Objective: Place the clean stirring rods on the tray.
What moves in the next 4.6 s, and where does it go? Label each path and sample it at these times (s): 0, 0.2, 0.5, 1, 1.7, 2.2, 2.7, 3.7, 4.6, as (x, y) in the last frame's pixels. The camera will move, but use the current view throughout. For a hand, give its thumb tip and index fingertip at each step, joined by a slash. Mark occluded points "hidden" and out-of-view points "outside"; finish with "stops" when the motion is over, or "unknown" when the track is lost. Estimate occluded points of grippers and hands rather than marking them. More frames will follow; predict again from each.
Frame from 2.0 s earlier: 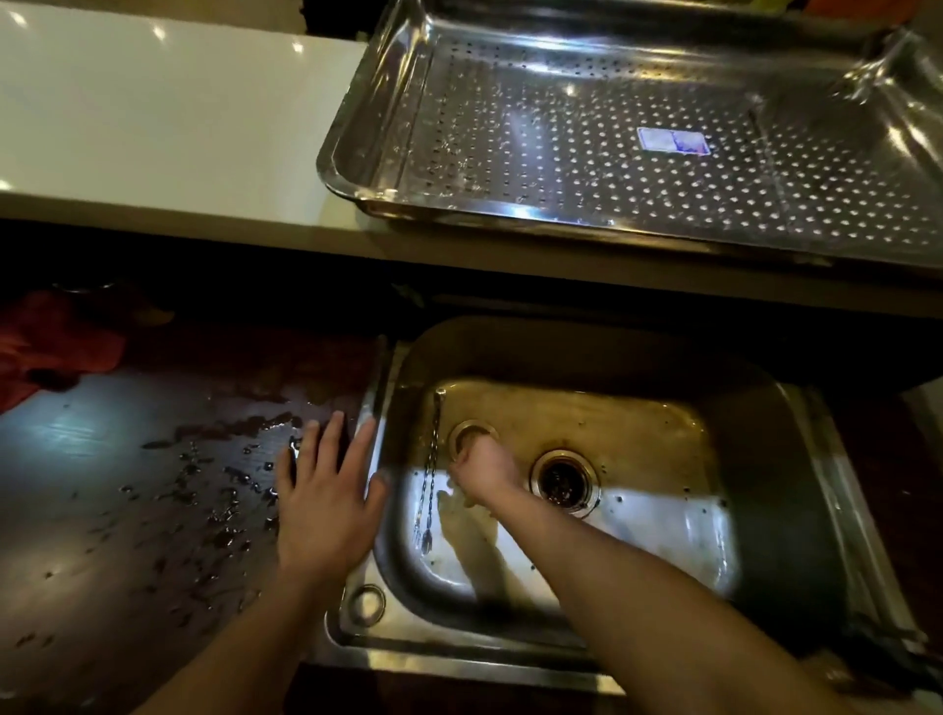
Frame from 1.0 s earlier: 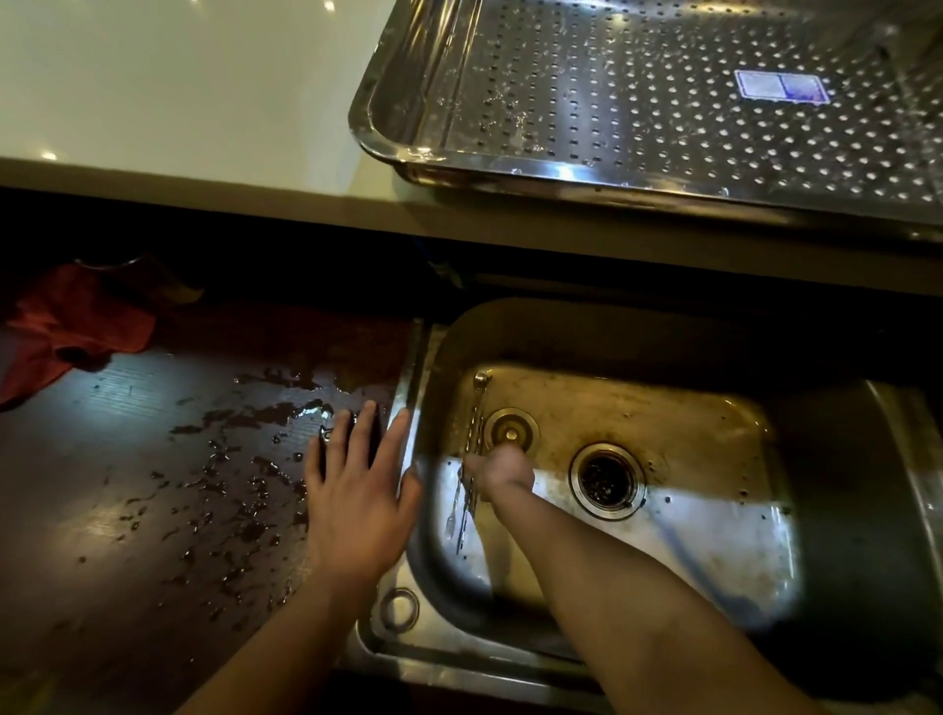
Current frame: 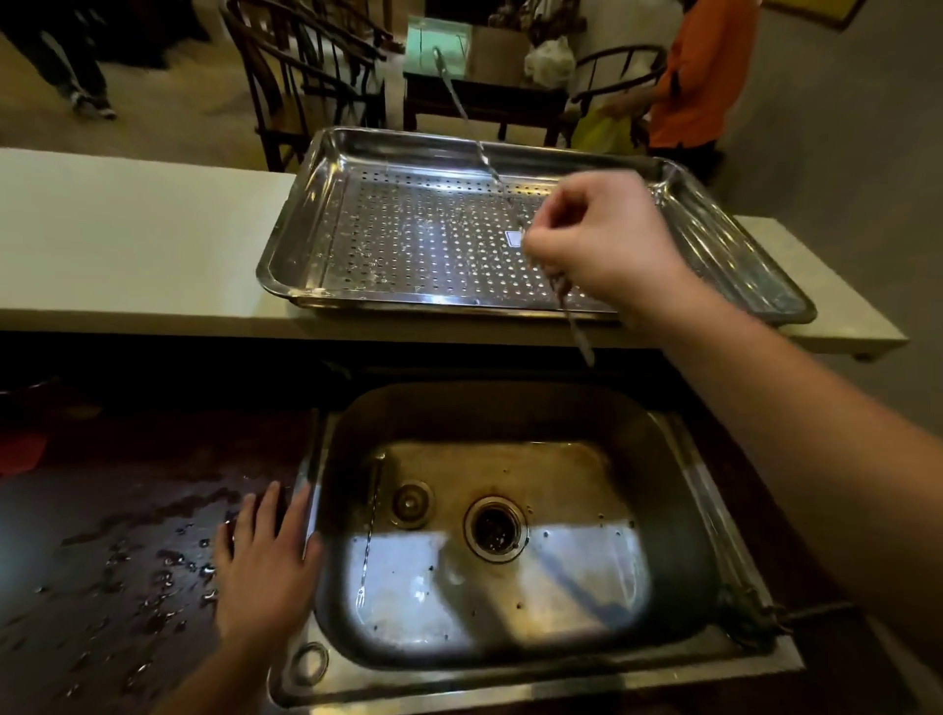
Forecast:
twisted metal stirring rod: (516, 211) (515, 204) (506, 248) (495, 252) stops
twisted metal stirring rod: (370, 531) (370, 531) (370, 531) (370, 531) (370, 531) (370, 531) (370, 530) (410, 497) (578, 204)
left hand: (317, 531)/(300, 486) (315, 530)/(300, 489) (314, 527)/(300, 486) (313, 529)/(299, 484) (314, 529)/(298, 484) (316, 529)/(302, 484) (315, 530)/(302, 482) (317, 530)/(298, 482) (324, 512)/(312, 506)
right hand: (529, 249)/(537, 246) (522, 214)/(530, 213) (516, 255)/(518, 246) (497, 248)/(496, 252) (367, 401)/(381, 408) (373, 511)/(376, 526) (374, 535)/(375, 536) (423, 526)/(420, 516) (569, 188)/(573, 187)

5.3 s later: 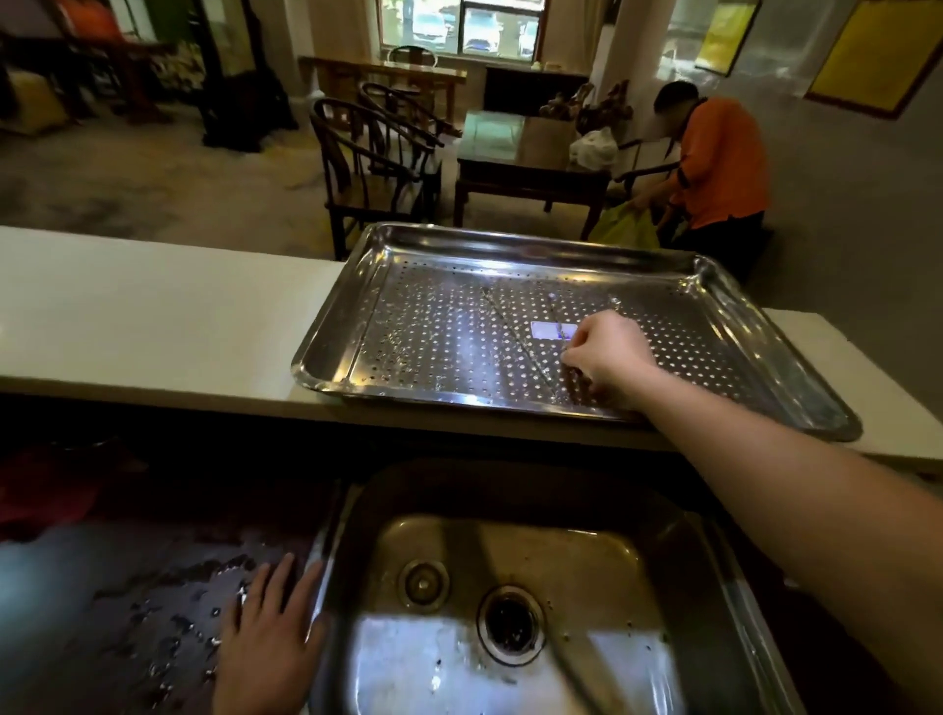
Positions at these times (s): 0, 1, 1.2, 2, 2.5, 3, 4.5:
twisted metal stirring rod: (519, 339) (519, 339) (519, 339) (515, 343) (492, 341) stops
twisted metal stirring rod: (569, 351) (570, 328) stops
twisted metal stirring rod: (623, 327) (623, 327) (623, 327) (623, 327) (623, 327) (624, 349) (640, 355)
left hand: (329, 604)/(320, 567) (443, 414)/(437, 354) (480, 372)/(462, 332) (479, 374)/(451, 361) (494, 335)/(479, 347) (504, 347)/(487, 351) (496, 352)/(474, 342)
right hand: (571, 353)/(573, 356) (593, 359)/(599, 367) (596, 375)/(601, 384) (548, 379)/(547, 382) (503, 381)/(511, 387) (572, 349)/(589, 356) (637, 361)/(643, 369)

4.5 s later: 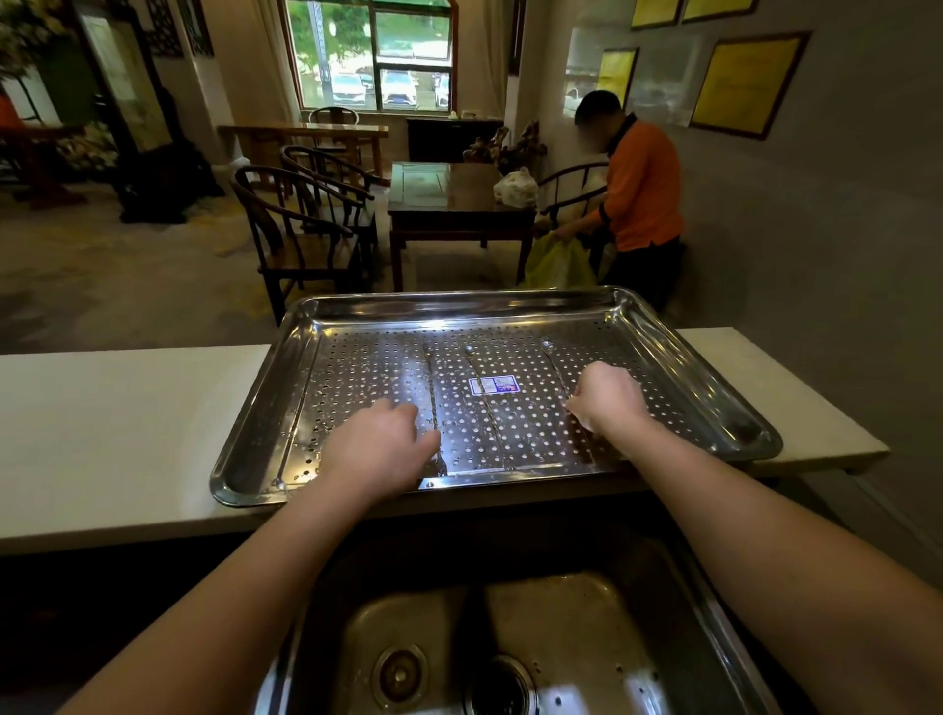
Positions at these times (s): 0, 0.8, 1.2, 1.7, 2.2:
twisted metal stirring rod: (576, 398) (532, 401) stops
left hand: (432, 424)/(411, 414) (429, 433)/(417, 421) (430, 431)/(437, 409) (428, 432)/(419, 423) (430, 436)/(416, 434)
right hand: (574, 404)/(581, 412) (544, 408)/(543, 417) (541, 408)/(542, 417) (536, 406)/(542, 416) (535, 422)/(544, 432)

